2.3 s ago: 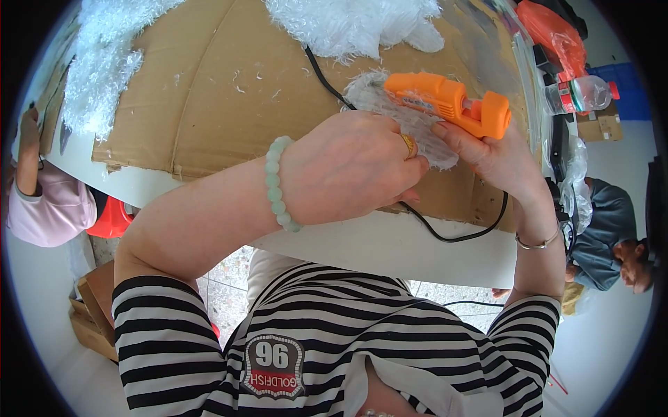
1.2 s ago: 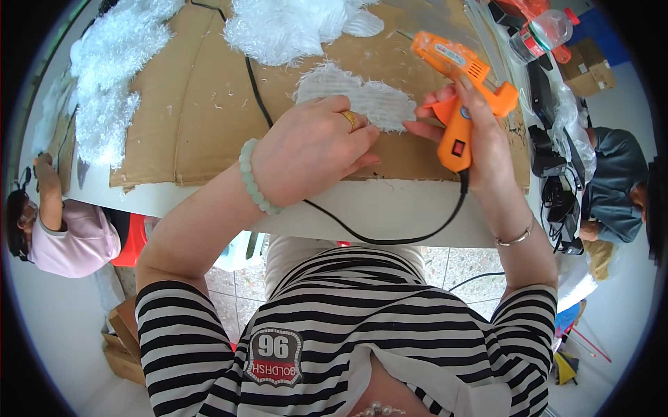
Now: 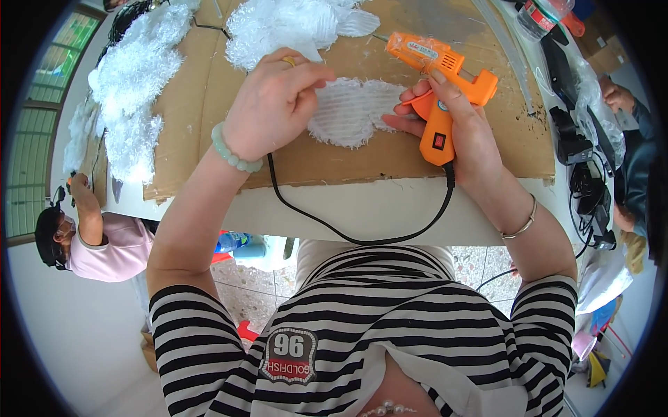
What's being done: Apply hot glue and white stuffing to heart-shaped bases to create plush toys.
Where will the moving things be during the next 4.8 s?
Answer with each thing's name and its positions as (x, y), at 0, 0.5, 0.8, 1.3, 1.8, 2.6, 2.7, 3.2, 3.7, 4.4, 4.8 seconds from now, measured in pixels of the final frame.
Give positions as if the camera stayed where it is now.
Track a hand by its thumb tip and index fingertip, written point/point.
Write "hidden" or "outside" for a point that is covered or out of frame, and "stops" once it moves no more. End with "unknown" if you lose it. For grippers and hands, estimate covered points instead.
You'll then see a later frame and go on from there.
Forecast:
orange hot glue gun: (443, 75) (445, 73) (463, 69) (463, 72) (474, 72) (469, 72) (467, 72) (464, 68) (438, 78) (393, 79) (388, 83)
white fuzzy fabric base piece: (353, 109) (353, 109) (369, 108) (380, 111) (388, 111) (360, 110) (360, 110) (360, 110) (360, 110) (353, 109) (351, 110)
left hand: (305, 86)/(326, 82) (324, 90)/(350, 77) (352, 82)/(377, 72) (357, 99)/(387, 92) (382, 96)/(411, 87) (324, 92)/(360, 73) (309, 87)/(339, 64) (349, 94)/(382, 79) (275, 76)/(295, 53) (297, 88)/(304, 81) (296, 86)/(302, 78)
right hand: (440, 73)/(419, 90) (438, 72)/(418, 89) (456, 66)/(434, 78) (453, 67)/(433, 77) (464, 62)/(444, 71) (456, 64)/(438, 77) (455, 64)/(439, 76) (453, 67)/(437, 76) (430, 99)/(414, 95) (379, 103)/(385, 97) (376, 109)/(384, 104)

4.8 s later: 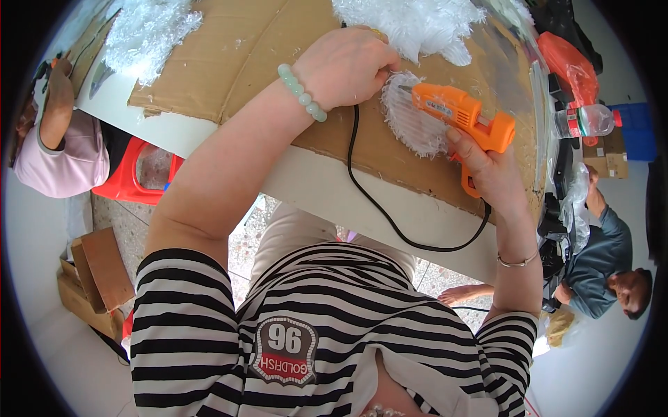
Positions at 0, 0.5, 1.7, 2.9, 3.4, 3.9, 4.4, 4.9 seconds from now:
orange hot glue gun: (468, 119) (469, 123) (475, 143) (506, 136) (501, 133) (480, 165) (476, 179) (484, 177)
white fuzzy fabric base piece: (417, 119) (418, 119) (414, 113) (431, 121) (430, 122) (424, 113) (410, 148) (419, 132)
left hand: (379, 68)/(388, 64) (381, 67)/(387, 67) (381, 67)/(385, 66) (379, 57)/(379, 54) (387, 99)/(390, 96) (394, 102)/(396, 93) (403, 125)/(424, 111) (415, 131)/(423, 107)
right hand: (450, 133)/(450, 131) (453, 138)/(455, 135) (462, 163)/(460, 156) (510, 138)/(479, 124) (500, 135)/(473, 120) (502, 121)/(483, 106) (509, 120)/(489, 109) (513, 122)/(491, 119)

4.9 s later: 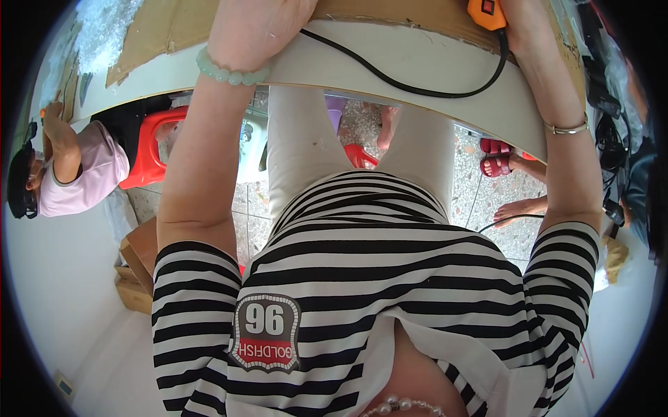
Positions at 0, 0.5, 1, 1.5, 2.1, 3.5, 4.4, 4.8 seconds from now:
orange hot glue gun: (486, 10) outside outside outside outside outside outside outside
right hand: outside outside outside (455, 4)/outside outside (490, 8)/(494, 14) outside outside

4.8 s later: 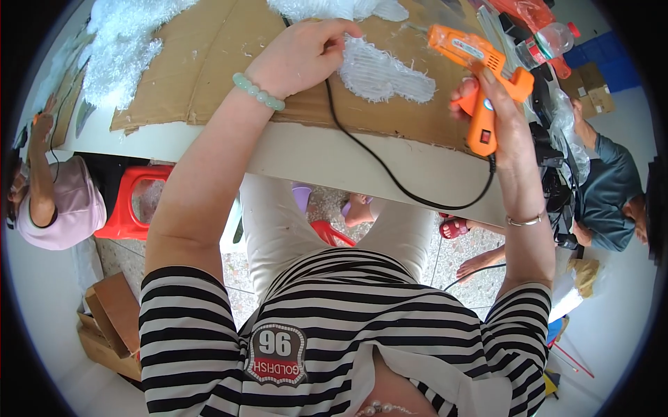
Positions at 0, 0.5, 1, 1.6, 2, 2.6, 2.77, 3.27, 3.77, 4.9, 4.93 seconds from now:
orange hot glue gun: (484, 68) (454, 60) (450, 59) (451, 60) (450, 58) stops
left hand: (337, 50)/(357, 40) (322, 42)/(329, 26) (362, 91)/(364, 87) (361, 87)/(369, 77) (357, 77)/(363, 60) (353, 76)/(350, 75) (358, 75)/(356, 74) (366, 58)/(365, 54) (342, 69)/(344, 62) (333, 35)/(338, 29) (335, 46)/(342, 42)
right hand: (483, 72)/(463, 71) (453, 54)/(430, 53) (443, 53)/(420, 61) (442, 52)/(420, 65) (443, 52)/(419, 61) (443, 53)/(419, 58) (443, 53)/(418, 59) (442, 54)/(416, 55) (442, 54)/(418, 61) stops

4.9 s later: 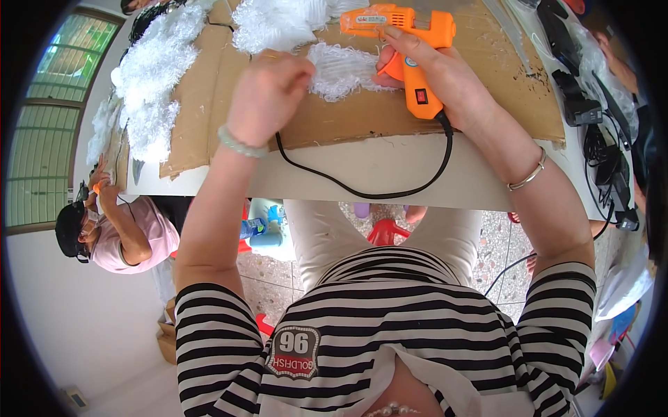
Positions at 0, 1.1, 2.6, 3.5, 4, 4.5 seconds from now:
orange hot glue gun: (404, 34) (408, 32) (483, 83) (479, 92) (478, 96) (455, 89)
white fuzzy fabric base piece: (344, 71) (349, 72) (367, 75) (364, 76) stops
left hand: (303, 67)/(308, 60) (315, 57)/(311, 53) (353, 61)/(343, 65) stops
right hand: (393, 31)/(385, 50) (401, 30)/(386, 45) (466, 102)/(471, 91) (463, 108)/(478, 114) (462, 117)/(476, 123) (441, 113)/(452, 112)

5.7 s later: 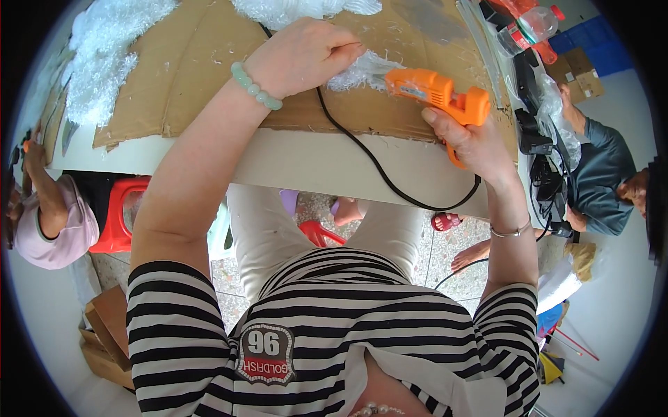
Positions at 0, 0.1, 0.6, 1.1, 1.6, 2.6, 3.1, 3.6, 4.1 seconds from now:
orange hot glue gun: (440, 97) (444, 100) (473, 97) (463, 65) (445, 40) (448, 47) (448, 47) (452, 47) (452, 51)
white fuzzy fabric base piece: (362, 71) (362, 72) (364, 72) (367, 69) (382, 73) (376, 69) (374, 68) (382, 76) (381, 76)
left hand: (356, 50)/(341, 53) (353, 52)/(340, 55) (353, 51)/(335, 56) (353, 72)/(345, 58) (362, 89)/(368, 77) (373, 63)/(374, 55) (367, 69)/(377, 57) (366, 73)/(411, 69) (372, 67)/(392, 69)
right hand: (430, 113)/(437, 118) (430, 116)/(439, 118) (461, 114)/(458, 106) (465, 54)/(445, 59) (437, 29)/(418, 42) (445, 25)/(432, 26) (446, 24)/(434, 29) (456, 27)/(442, 29) (454, 27)/(441, 30)

